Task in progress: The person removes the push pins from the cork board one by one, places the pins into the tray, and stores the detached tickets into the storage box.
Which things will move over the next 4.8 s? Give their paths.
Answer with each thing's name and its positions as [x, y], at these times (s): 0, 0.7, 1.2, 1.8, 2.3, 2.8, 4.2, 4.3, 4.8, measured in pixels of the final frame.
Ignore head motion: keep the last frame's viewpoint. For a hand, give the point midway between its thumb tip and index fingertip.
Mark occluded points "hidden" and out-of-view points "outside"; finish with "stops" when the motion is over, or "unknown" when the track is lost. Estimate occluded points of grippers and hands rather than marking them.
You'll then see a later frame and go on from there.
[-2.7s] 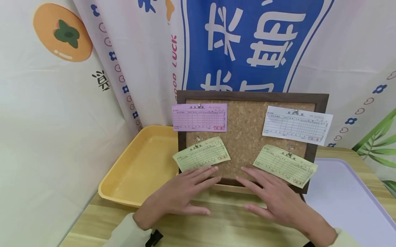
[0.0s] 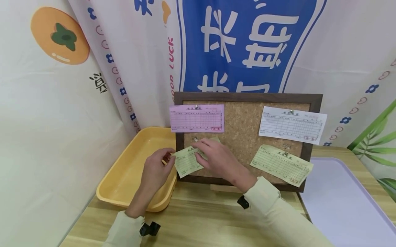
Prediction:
yellow-green paper ticket: [196, 158] [190, 160] stops

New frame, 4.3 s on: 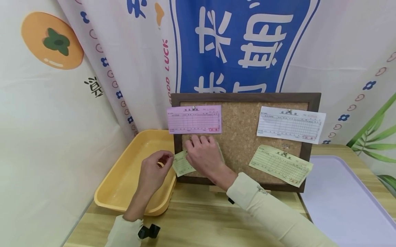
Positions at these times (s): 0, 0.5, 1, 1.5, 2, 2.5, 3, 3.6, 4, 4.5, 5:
yellow-green paper ticket: [185, 163] [184, 163] [184, 164] [186, 166] [191, 165] [184, 167] [176, 170] [163, 171] [154, 172] stops
left hand: [168, 157] [168, 157] [168, 157] [168, 159] [162, 162] [153, 165] [145, 168] [134, 170] [129, 172] stops
right hand: [186, 148] [186, 148] [186, 149] [187, 152] [204, 164] [232, 173] [270, 173] [318, 179] [328, 185] [323, 191] [323, 192]

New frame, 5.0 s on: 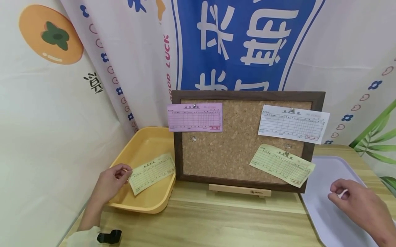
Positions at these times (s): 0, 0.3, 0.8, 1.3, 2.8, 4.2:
yellow-green paper ticket: [151, 173] [156, 180] stops
left hand: [127, 170] [128, 169] [148, 167] [176, 172] [246, 166] [258, 148]
right hand: [325, 193] [324, 192] [323, 189] [314, 185] [285, 162] [282, 153]

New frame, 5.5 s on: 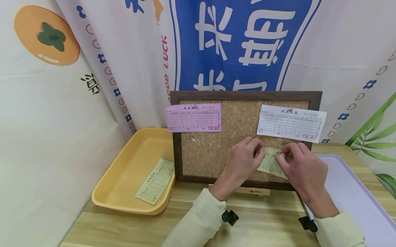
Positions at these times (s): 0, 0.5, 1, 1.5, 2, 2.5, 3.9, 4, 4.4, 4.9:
yellow-green paper ticket: [274, 163] [274, 163] [274, 164] [275, 164] [276, 164] [277, 166] [226, 169] [221, 166] [201, 161] [179, 160]
left hand: [256, 148] [255, 149] [255, 149] [255, 150] [255, 151] [252, 155] [197, 160] [192, 159] [170, 156] [146, 156]
right hand: [280, 152] [280, 152] [279, 153] [280, 154] [282, 158] [289, 163] [316, 179] [318, 180] [318, 181] [317, 183]

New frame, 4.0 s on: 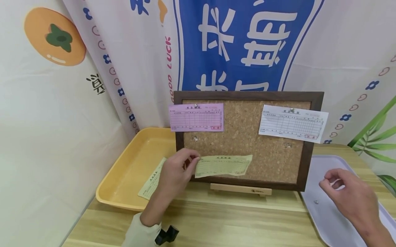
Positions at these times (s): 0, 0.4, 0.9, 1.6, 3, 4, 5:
yellow-green paper ticket: [223, 165] [203, 159] [181, 158] [159, 163] [164, 178] stops
left hand: [194, 158] [173, 155] [150, 155] [131, 156] [130, 160] [159, 144] [167, 126]
right hand: [319, 180] [320, 182] [319, 183] [318, 188] [316, 189] [278, 172] [224, 143]

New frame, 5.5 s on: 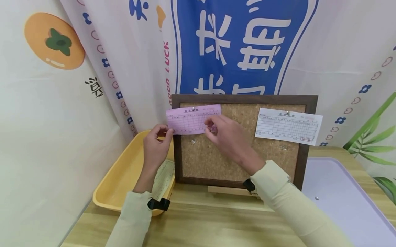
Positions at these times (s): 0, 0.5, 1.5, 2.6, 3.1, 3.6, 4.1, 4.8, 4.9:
pink paper ticket: [194, 120] [193, 121] [188, 121] stops
right hand: [201, 127] [193, 119] [187, 110] stops

